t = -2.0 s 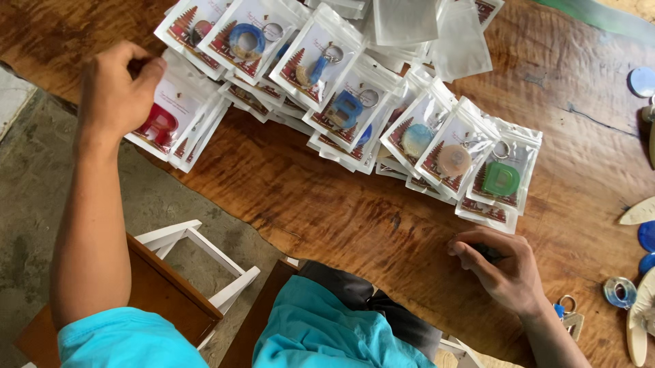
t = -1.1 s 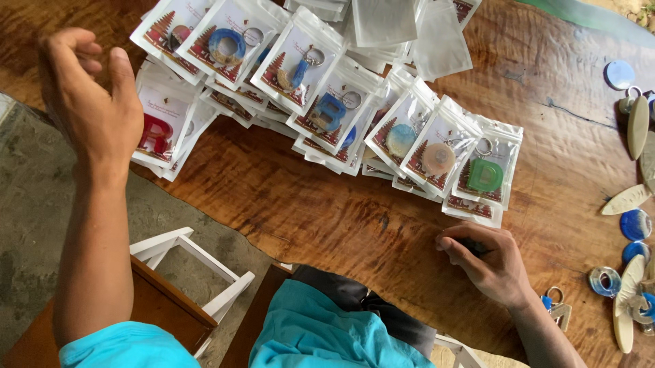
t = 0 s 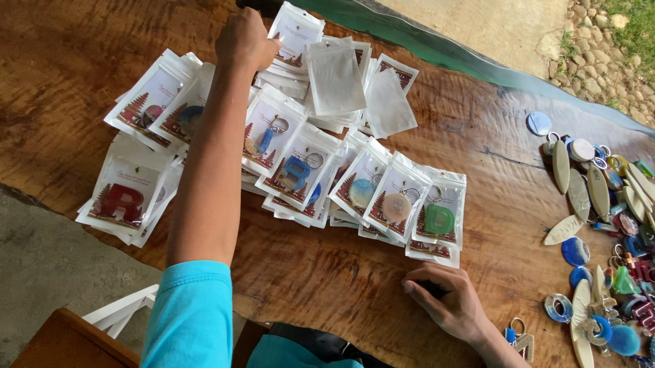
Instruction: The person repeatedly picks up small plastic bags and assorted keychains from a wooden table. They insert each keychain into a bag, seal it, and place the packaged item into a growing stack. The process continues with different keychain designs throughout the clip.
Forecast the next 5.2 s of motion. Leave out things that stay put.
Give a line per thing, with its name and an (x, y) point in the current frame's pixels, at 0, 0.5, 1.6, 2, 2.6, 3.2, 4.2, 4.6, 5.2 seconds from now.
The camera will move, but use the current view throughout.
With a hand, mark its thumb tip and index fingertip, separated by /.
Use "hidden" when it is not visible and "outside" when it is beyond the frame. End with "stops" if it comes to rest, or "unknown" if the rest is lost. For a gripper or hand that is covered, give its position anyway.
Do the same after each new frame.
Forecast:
white zip bag for the blue letter keychain: (294, 36) hidden (433, 277) (430, 283) (424, 291) (429, 296) (426, 310) stops
right hand: (405, 284)/(404, 287) (431, 280)/(425, 289) (453, 278)/(450, 284) (450, 279)/(450, 283) (427, 288)/(433, 291) (431, 280)/(444, 291) (638, 257)/outside (614, 243)/outside (615, 247)/outside

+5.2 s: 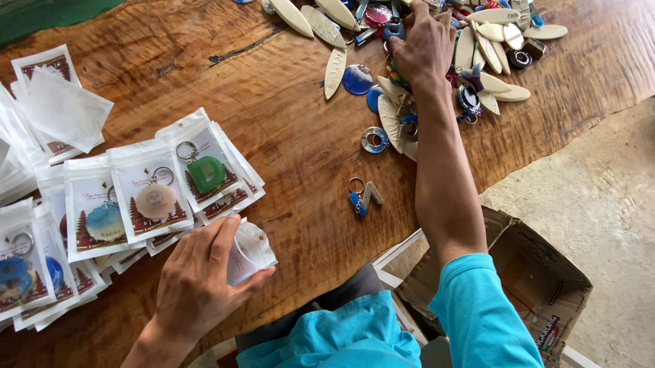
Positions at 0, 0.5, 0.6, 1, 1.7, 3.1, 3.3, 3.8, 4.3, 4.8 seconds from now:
white zip bag for the blue letter keychain: (243, 255) (242, 254) (242, 254) (237, 255) (197, 238) (198, 240) (203, 230) (214, 229) (207, 224) (221, 229)
blue resin letter keychain: (394, 32) (394, 32) (394, 32) (399, 22) (189, 220) (198, 243) (198, 235) (186, 247) (177, 241) (184, 248)
left hand: (275, 265)/(235, 219) (275, 265)/(234, 219) (274, 266)/(233, 218) (271, 266)/(229, 218) (235, 244)/(171, 205) (157, 254)/(127, 215) (165, 241)/(177, 213) (189, 234)/(192, 207) (178, 233)/(189, 211) (200, 234)/(204, 211)
right hand: (390, 37)/(408, 8) (394, 36)/(394, 17) (385, 38)/(393, 13) (382, 32)/(396, 17) (240, 223)/(218, 191) (241, 232)/(238, 227) (236, 226)/(234, 214) (226, 228)/(223, 215) (240, 211)/(237, 204) (225, 230)/(233, 217)

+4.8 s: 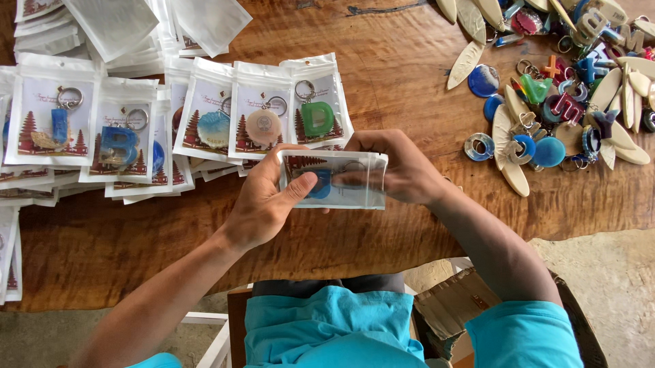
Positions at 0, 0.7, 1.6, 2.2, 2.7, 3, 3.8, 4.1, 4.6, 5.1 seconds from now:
white zip bag for the blue letter keychain: (332, 179) (317, 156) (326, 201) (328, 196) (323, 192) (321, 190) (57, 232) outside outside outside
blue resin letter keychain: (320, 183) (307, 168) (324, 215) (325, 211) (322, 207) (320, 206) (29, 263) outside outside outside
left hand: (318, 176)/(322, 156) (290, 156)/(292, 141) (319, 174)/(321, 179) (312, 175)/(316, 183) (305, 173)/(311, 179) (303, 171)/(307, 179) outside/(22, 221) outside outside outside
right hand: (333, 182)/(342, 172) (371, 155)/(346, 145) (327, 181)/(326, 177) (337, 182)/(335, 178) (342, 179)/(341, 174) (348, 178)/(346, 173) (354, 174)/(359, 173) stops

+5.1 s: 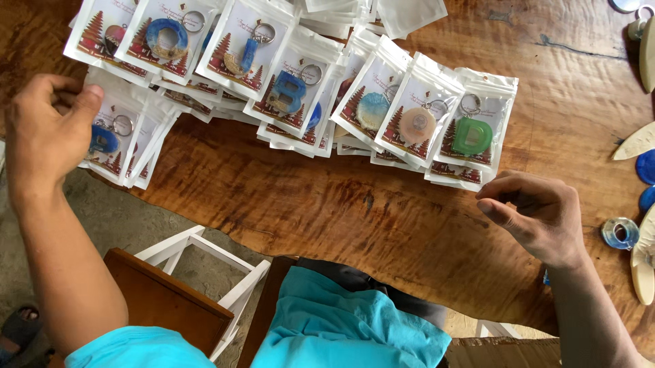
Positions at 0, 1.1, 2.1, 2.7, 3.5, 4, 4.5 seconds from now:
white zip bag for the blue letter keychain: (111, 128) (124, 135) (124, 135) (124, 135) (124, 135) (124, 135) hidden
white zip bag for the green letter keychain: hidden outside outside (451, 59) (489, 202) (484, 210) (486, 229)
left hand: (98, 90)/(84, 95) outside outside (405, 38)/(394, 24) (477, 246)/(521, 161) (498, 229)/(517, 170) (504, 255)/(518, 196)
right hand: (480, 203)/(483, 204) (489, 198)/(489, 203) (485, 198)/(487, 205) (536, 181)/(515, 180) (499, 201)/(496, 210) (499, 206)/(502, 216) (480, 213)/(482, 212)

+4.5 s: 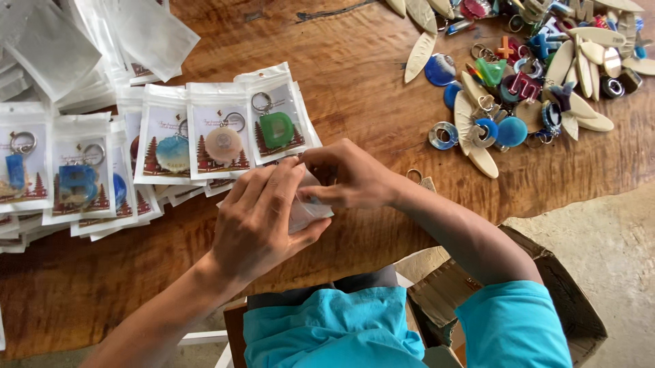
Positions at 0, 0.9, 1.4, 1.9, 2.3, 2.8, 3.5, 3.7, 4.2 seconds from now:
white zip bag for the green letter keychain: (304, 202) (305, 205) (307, 207) (303, 205) (294, 202) (285, 192) stops
green resin letter A keychain: (490, 72) (490, 72) (489, 66) (501, 45) (466, 38) (324, 141) (319, 156) (315, 166) (309, 165)
left hand: (334, 213)/(300, 165) (333, 227)/(301, 169) (330, 224)/(301, 168) (329, 223)/(296, 164) (322, 219)/(283, 162) (319, 207)/(271, 154) (317, 206)/(271, 153) (318, 204)/(271, 152) (319, 200)/(271, 150)
right hand: (296, 191)/(306, 187) (482, 50)/(510, 29) (472, 68)/(499, 65) (489, 57)/(504, 50) (466, 31)/(467, 34) (329, 129)/(317, 129) (325, 147)/(316, 140) (323, 156)/(315, 149) (316, 162)/(321, 154)

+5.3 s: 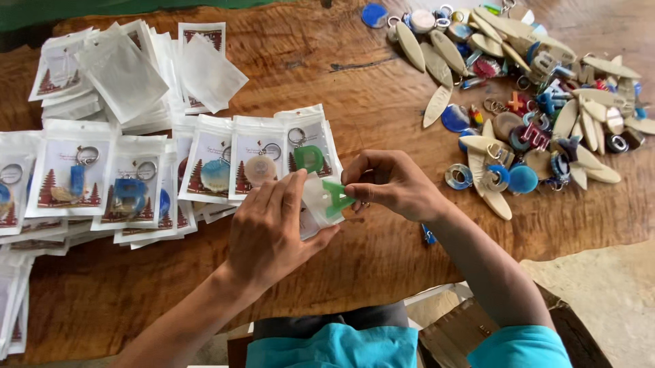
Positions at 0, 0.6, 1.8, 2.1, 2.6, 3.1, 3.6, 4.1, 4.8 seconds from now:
white zip bag for the green letter keychain: (313, 208) (319, 214) (319, 219) (320, 222) (318, 219) (321, 220) (326, 224) (329, 212) (328, 202)
green resin letter A keychain: (336, 198) (334, 209) (330, 216) (332, 215) (334, 208) (322, 221) (323, 217) (325, 214) (319, 200)
left hand: (341, 222)/(302, 172) (348, 230)/(313, 179) (350, 240)/(316, 183) (350, 242)/(319, 183) (349, 242)/(318, 181) (353, 244)/(320, 181) (357, 248)/(331, 189) (316, 219)/(308, 185) (311, 199)/(313, 189)
right hand: (348, 193)/(347, 190) (348, 200)/(352, 196) (349, 216)/(341, 204) (350, 219)/(343, 205) (352, 209)/(345, 196) (336, 215)/(335, 209) (328, 227)/(318, 213) (335, 206)/(343, 205) (333, 212)/(342, 206)

